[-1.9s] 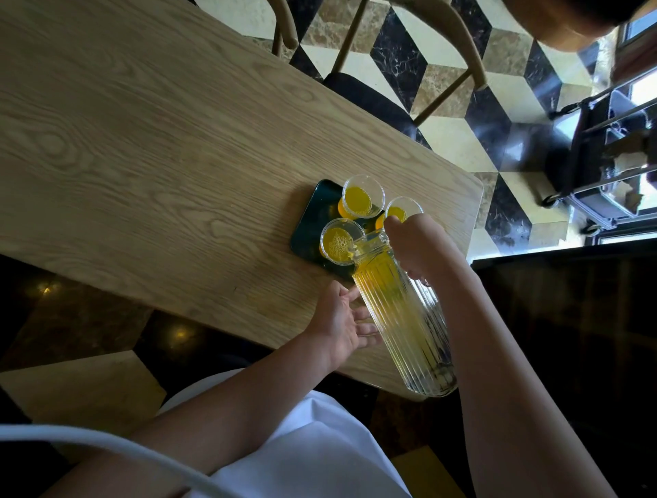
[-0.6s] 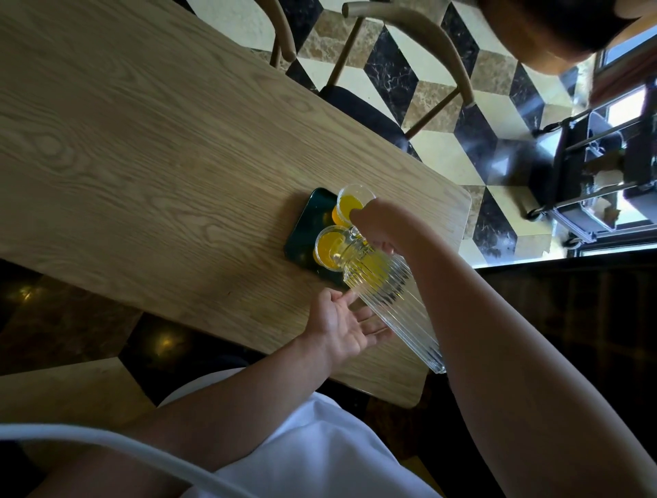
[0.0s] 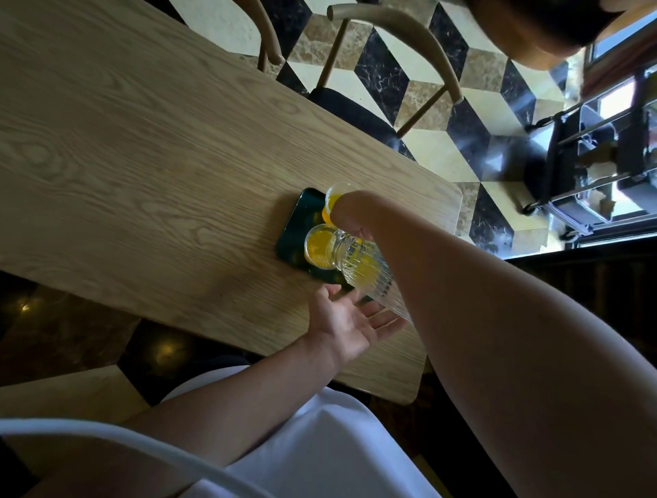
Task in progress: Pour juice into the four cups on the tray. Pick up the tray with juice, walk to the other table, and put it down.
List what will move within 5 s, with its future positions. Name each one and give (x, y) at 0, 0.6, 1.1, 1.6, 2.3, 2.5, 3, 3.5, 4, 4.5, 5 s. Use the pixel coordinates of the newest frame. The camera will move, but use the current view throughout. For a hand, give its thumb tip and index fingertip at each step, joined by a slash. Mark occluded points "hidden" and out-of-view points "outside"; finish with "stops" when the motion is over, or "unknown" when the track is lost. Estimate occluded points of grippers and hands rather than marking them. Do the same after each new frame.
ribbed glass pitcher: (372, 272) (383, 302) (380, 234) (239, 88) (228, 107) (232, 105) (235, 108) (252, 121) stops
dark green tray: (318, 241) (318, 241) (318, 241) (318, 241) (318, 241) (318, 241) (318, 241) (318, 241) (318, 241) (344, 248) (344, 249)
left hand: (343, 286)/(378, 282) (338, 297)/(361, 294) (314, 219)/(322, 211) (188, 103)/(211, 82) (189, 115)/(206, 90) (195, 119)/(212, 93) (199, 113)/(218, 98) (299, 80)/(316, 53) (283, 219)/(285, 204) (293, 215)/(290, 201) (286, 226)/(287, 205)
right hand: (345, 229)/(343, 230) (365, 226)/(361, 228) (436, 136)/(439, 194) (294, 58)/(301, 105) (270, 103)/(267, 136) (274, 106)/(271, 136) (275, 101)/(266, 126) (408, 142)/(409, 141) (410, 272)/(412, 267) (395, 272)/(403, 261) (394, 279)/(402, 261)

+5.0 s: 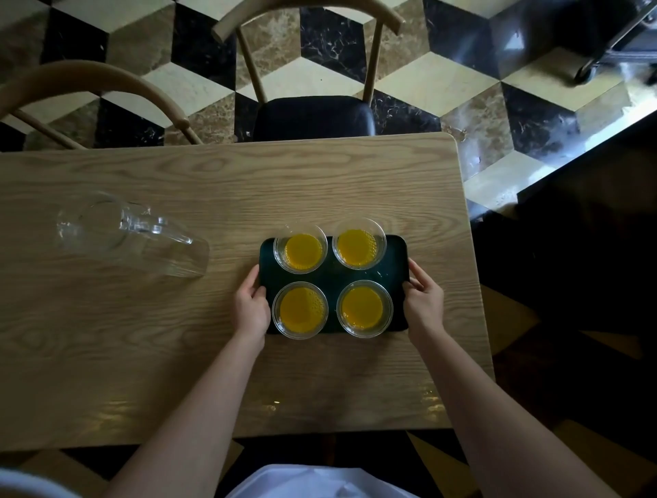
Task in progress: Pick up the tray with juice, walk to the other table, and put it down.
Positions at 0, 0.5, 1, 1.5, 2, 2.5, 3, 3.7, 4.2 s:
dark green tray: (334, 282) (339, 263) (334, 202) (323, 16) hidden hidden hidden hidden hidden
clear plastic cup of juice: (301, 309) (296, 288) (254, 222) hidden hidden hidden hidden hidden hidden
clear plastic cup of juice: (302, 249) (292, 220) (243, 105) hidden hidden hidden hidden hidden hidden
clear plastic cup of juice: (358, 244) (361, 210) (372, 85) hidden hidden hidden hidden hidden hidden
clear plastic cup of juice: (363, 308) (373, 287) (400, 221) hidden hidden hidden hidden hidden hidden
left hand: (262, 290)/(256, 266) (248, 275)/(240, 249) (182, 214)/(178, 173) outside unknown
right hand: (405, 287)/(408, 261) (424, 262)/(424, 231) (481, 193)/(467, 140) outside unknown

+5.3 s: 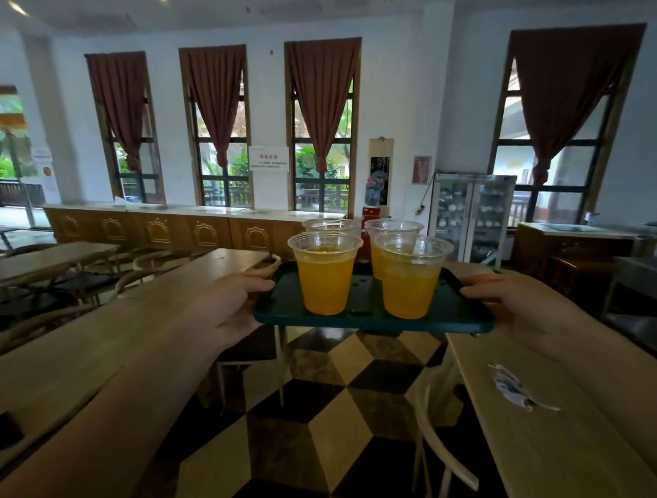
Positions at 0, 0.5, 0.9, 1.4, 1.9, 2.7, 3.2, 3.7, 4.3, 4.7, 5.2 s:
dark green tray: (370, 302) (352, 253) (351, 236) (375, 227) (388, 220) (417, 220) (441, 223) (463, 224) (477, 233) (479, 245) (475, 260)
clear plastic cup of juice: (324, 274) (327, 239) (336, 226) (363, 218) (378, 214) (411, 214) (437, 217) (461, 220) (475, 229) (476, 243) (470, 257)
clear plastic cup of juice: (331, 227) (330, 212) (338, 206) (366, 202) (381, 201) (415, 204) (444, 209) (469, 212) (486, 222) (489, 237) (485, 254)
clear plastic cup of juice: (390, 234) (363, 216) (362, 211) (385, 205) (397, 203) (427, 206) (453, 211) (476, 213) (491, 224) (495, 240) (490, 257)
clear plastic cup of juice: (411, 277) (374, 240) (369, 228) (389, 220) (399, 214) (426, 216) (450, 220) (469, 222) (481, 232) (481, 246) (474, 261)
left hand: (269, 290)/(278, 272) (299, 245)/(305, 236) (312, 229)/(317, 222) (344, 220)/(348, 217) (367, 210)/(369, 212) (401, 211)/(404, 213) (431, 215)/(434, 217) (458, 218)/(461, 217) (475, 225)/(479, 227) (477, 240)/(479, 242) (473, 252)/(474, 255)
right hand: (460, 292)/(452, 282) (403, 249)/(396, 243) (391, 237)/(386, 232) (404, 225)/(404, 222) (412, 218)/(409, 214) (435, 220)/(435, 216) (457, 223)/(456, 219) (473, 226)/(476, 223) (484, 235)/(489, 232) (485, 248)/(492, 246) (479, 266)/(487, 266)

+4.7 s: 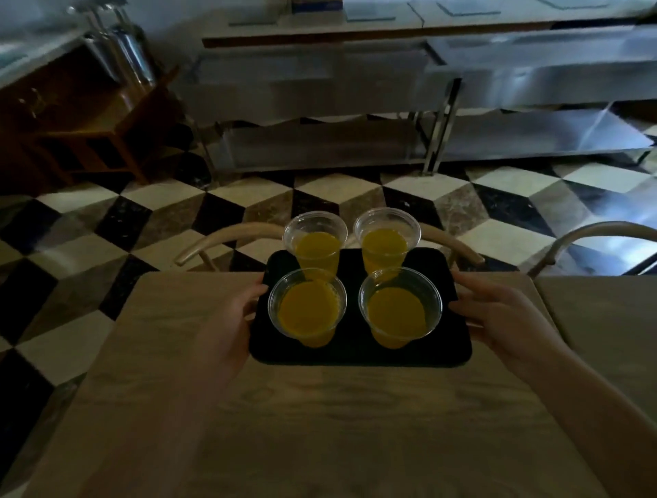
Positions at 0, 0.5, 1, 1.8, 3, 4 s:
dark green tray: (358, 309) (346, 342) (349, 371) (346, 409) (316, 374) (327, 384)
clear plastic cup of juice: (308, 307) (308, 350) (319, 393) (317, 440) (289, 396) (303, 401)
clear plastic cup of juice: (315, 243) (316, 291) (323, 332) (321, 379) (294, 342) (306, 348)
clear plastic cup of juice: (387, 240) (372, 290) (374, 330) (369, 379) (337, 340) (349, 347)
clear plastic cup of juice: (399, 308) (381, 353) (382, 395) (374, 442) (342, 394) (355, 402)
left hand: (266, 290)/(279, 288) (274, 324)/(285, 324) (283, 361)/(288, 351) (285, 404)/(294, 383) (257, 367)/(263, 353) (266, 373)/(270, 362)
right hand: (454, 306)/(440, 273) (425, 349)/(417, 320) (418, 382)/(413, 353) (411, 426)/(405, 392) (377, 383)/(372, 356) (390, 395)/(383, 370)

